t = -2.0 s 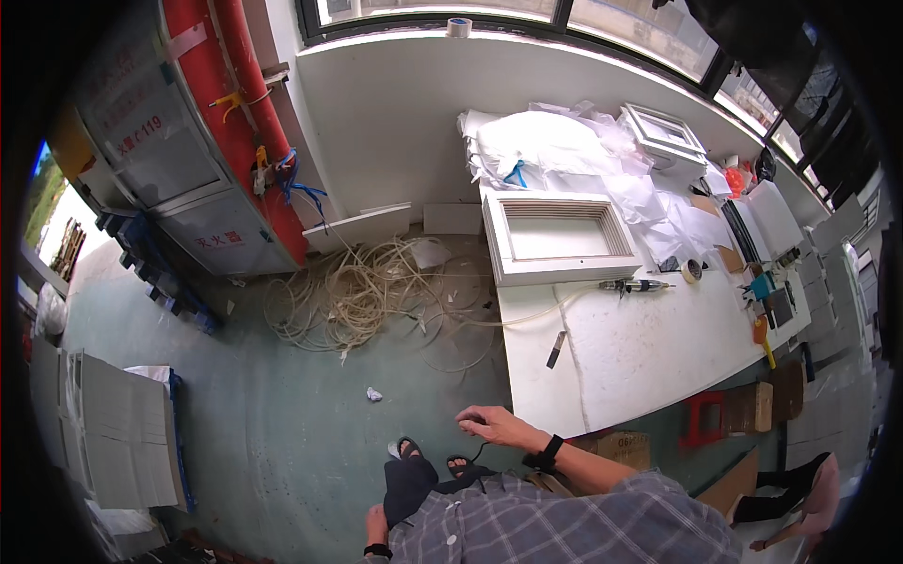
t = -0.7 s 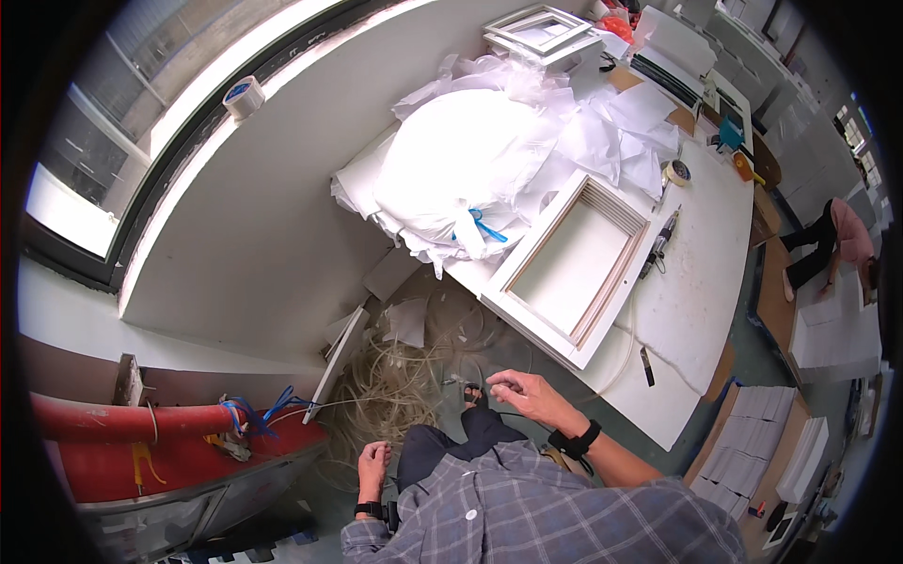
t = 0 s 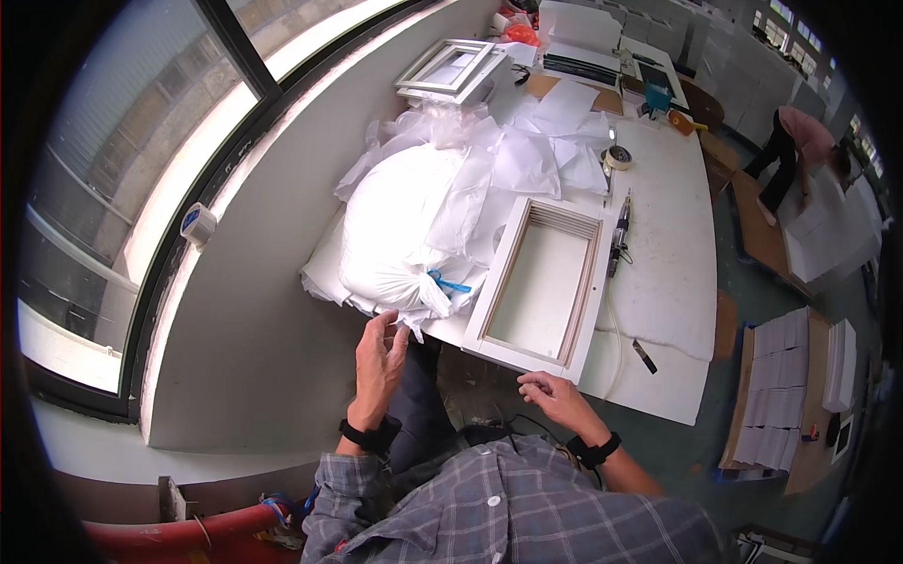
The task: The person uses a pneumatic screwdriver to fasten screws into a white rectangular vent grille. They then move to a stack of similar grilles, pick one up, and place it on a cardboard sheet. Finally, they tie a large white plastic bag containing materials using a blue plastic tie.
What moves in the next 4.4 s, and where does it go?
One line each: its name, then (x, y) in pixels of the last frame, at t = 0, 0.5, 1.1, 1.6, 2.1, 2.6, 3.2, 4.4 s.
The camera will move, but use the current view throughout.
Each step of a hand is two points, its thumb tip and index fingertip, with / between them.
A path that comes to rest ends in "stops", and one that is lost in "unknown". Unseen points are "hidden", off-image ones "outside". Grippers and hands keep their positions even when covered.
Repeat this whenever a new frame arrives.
blue plastic tie: (444, 283) (444, 283) (444, 283) (444, 283) (432, 282) (436, 287) (429, 249) (441, 292)
translucent white wrapping sheet: (466, 197) (486, 201) (514, 184) (480, 225) stops
left hand: (407, 331)/(395, 313) (463, 217)/(460, 218) (493, 187)/(498, 180) (417, 305)/(434, 288) (399, 278)/(403, 280) (398, 296)/(407, 289) stops
right hand: (528, 387)/(523, 381) (509, 387)/(503, 403) (531, 362)/(517, 371) (476, 370)/(470, 373) (441, 320)/(444, 322) (451, 290)/(441, 295) (460, 241)/(454, 249) (452, 282)/(449, 300)

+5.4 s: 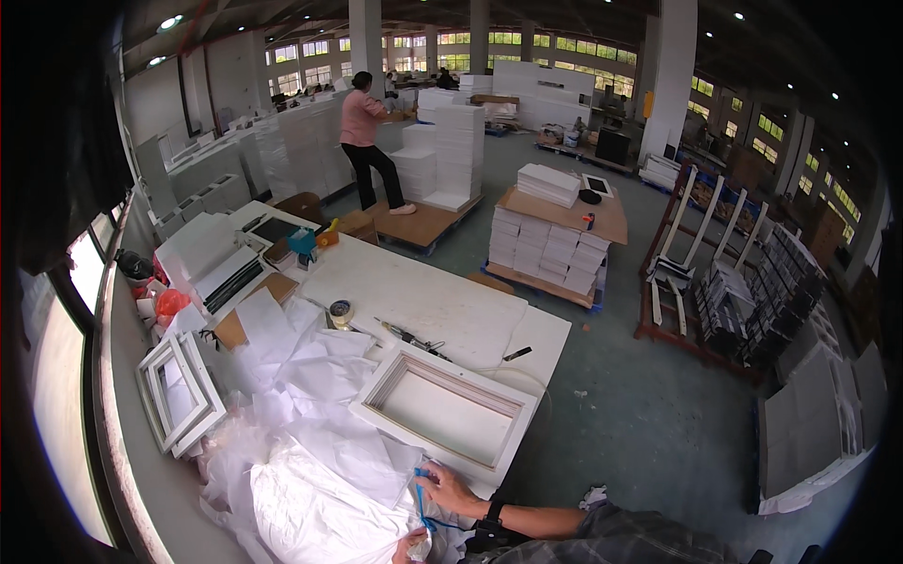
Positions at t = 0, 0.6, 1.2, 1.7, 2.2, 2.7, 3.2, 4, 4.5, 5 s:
large white plastic bag: (327, 505) (335, 523) (331, 514) (327, 512) (326, 510) (327, 517) (326, 519) (327, 501) (332, 508) (341, 506)
blue plastic tie: (422, 505) (393, 492) (421, 484) (429, 485) (437, 532) (420, 314) (371, 429) (305, 352) (313, 360) (313, 360)
translucent white wrapping sheet: (364, 458) (364, 458) (364, 458) (364, 458) (364, 458) (364, 458) (365, 459) (290, 388) (296, 408) (296, 408)
left hand: (422, 545)/(426, 534) (422, 541)/(423, 531) (417, 533)/(419, 521) (420, 527)/(418, 520) (411, 526)/(412, 514) (414, 525)/(414, 510) (421, 528)/(421, 512) (423, 527)/(428, 514) (425, 527)/(425, 511) (426, 517)/(431, 502)
right hand: (417, 478)/(423, 480) (388, 406)/(378, 404) (427, 507)/(436, 497) (441, 497)/(441, 498) (480, 525)/(478, 527) (421, 318)/(416, 314) (366, 461)/(363, 449) (308, 374)/(310, 367) (345, 369)/(345, 361) (456, 527)/(439, 497)

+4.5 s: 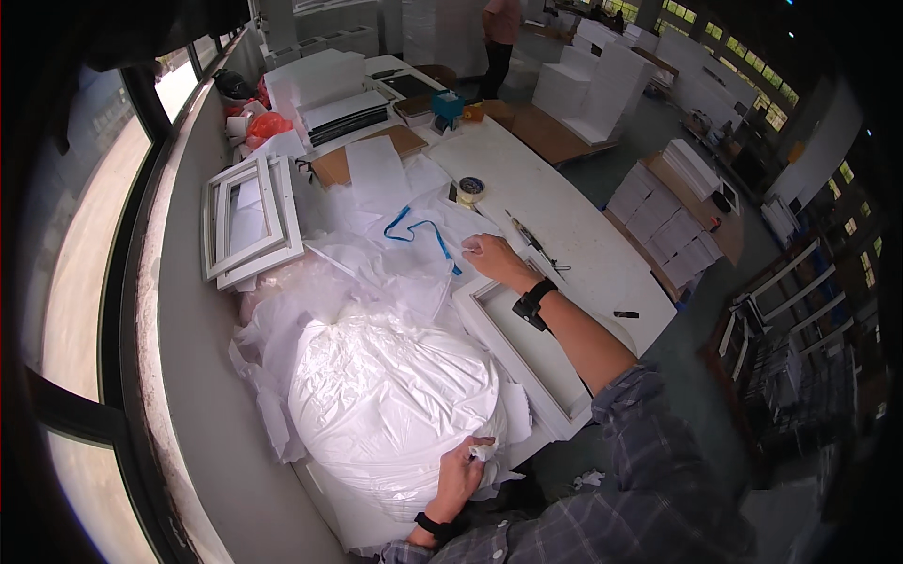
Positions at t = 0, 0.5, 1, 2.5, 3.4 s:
large white plastic bag: (395, 406) (409, 409) (423, 410) (411, 415) (430, 431)
left hand: (480, 457)/(490, 441) (491, 448)/(504, 435) (524, 461)/(535, 451) (337, 345)/(333, 332) (330, 303)/(339, 317)
right hand: (466, 254)/(466, 245) (509, 467)/(508, 430) (495, 459)/(497, 449) (521, 472)/(513, 477) (522, 488)/(515, 490)

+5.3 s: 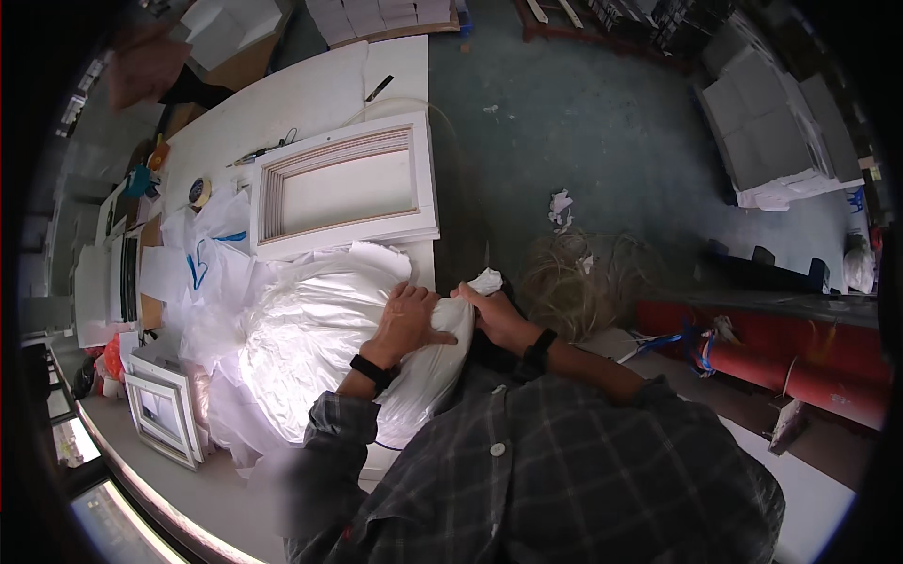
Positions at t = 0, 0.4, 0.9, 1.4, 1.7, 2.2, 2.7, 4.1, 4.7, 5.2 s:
left hand: (452, 344)/(436, 298) (459, 358)/(431, 298) (451, 342)/(427, 291) (440, 361)/(408, 293) (427, 350)/(409, 302) (432, 343)/(412, 301) (451, 356)/(410, 298) (437, 360)/(402, 304) (413, 349)/(398, 316) (408, 333)/(397, 307)
right hand: (462, 288)/(455, 295) (452, 288)/(447, 294) (457, 285)/(451, 294) (451, 286)/(448, 296) (447, 283)/(442, 293) (436, 274)/(430, 285) (437, 277)/(432, 287) (435, 274)/(429, 287) (446, 278)/(441, 287) (456, 266)/(450, 276)

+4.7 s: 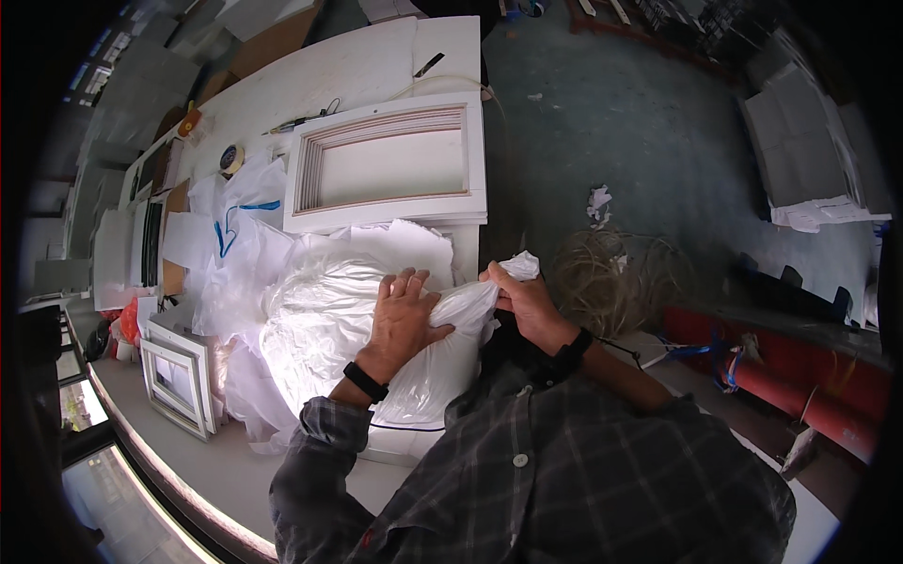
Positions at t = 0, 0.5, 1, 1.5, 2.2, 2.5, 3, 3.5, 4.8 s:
large white plastic bag: (370, 338) (382, 330) (384, 325) (383, 329) (383, 327) stops
left hand: (449, 333)/(437, 298) (446, 317)/(436, 289) (447, 313)/(446, 293) (478, 352)/(457, 290) (470, 331)/(464, 301) (473, 331)/(470, 304) (472, 331)/(467, 312) (470, 328)/(464, 315) (474, 322)/(466, 313)
right hand: (494, 264)/(487, 273) (503, 252)/(494, 262) (501, 256)/(494, 266) (501, 259)/(495, 272) (501, 270)/(494, 282) (505, 273)/(496, 283) (499, 278)/(486, 288) (500, 276)/(486, 286) (480, 328)/(468, 326)

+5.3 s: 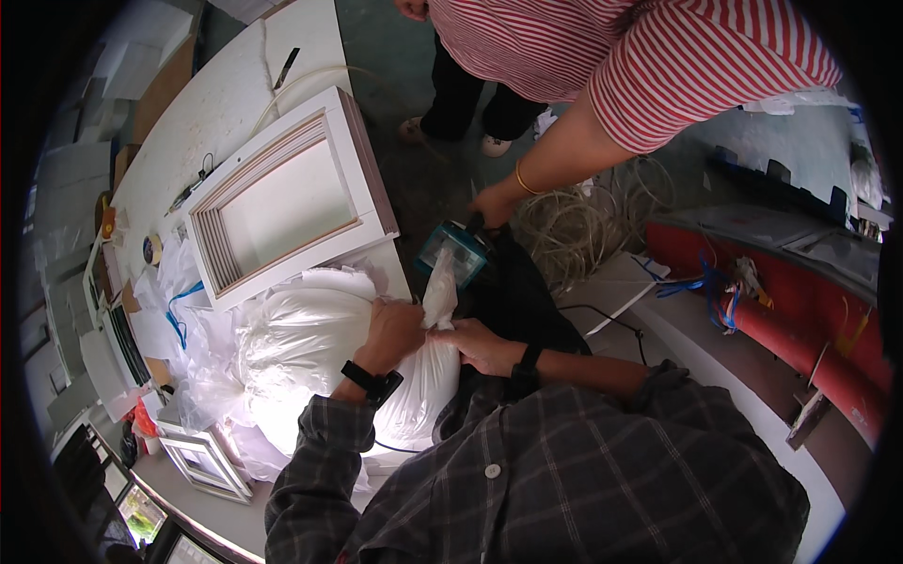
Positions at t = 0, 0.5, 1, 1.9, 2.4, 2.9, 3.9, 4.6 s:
left hand: (423, 328)/(416, 327) (422, 321)/(420, 322) (421, 322)/(422, 321) (432, 326)/(423, 316) (455, 347)/(424, 304) (445, 342)/(424, 306) (429, 336)/(417, 313) (426, 330)/(425, 313)
right hand: (429, 334)/(425, 335) (431, 307)/(419, 323) (437, 298)/(424, 311) (443, 298)/(433, 305) (445, 294)/(438, 299) (449, 294)/(443, 300) stops

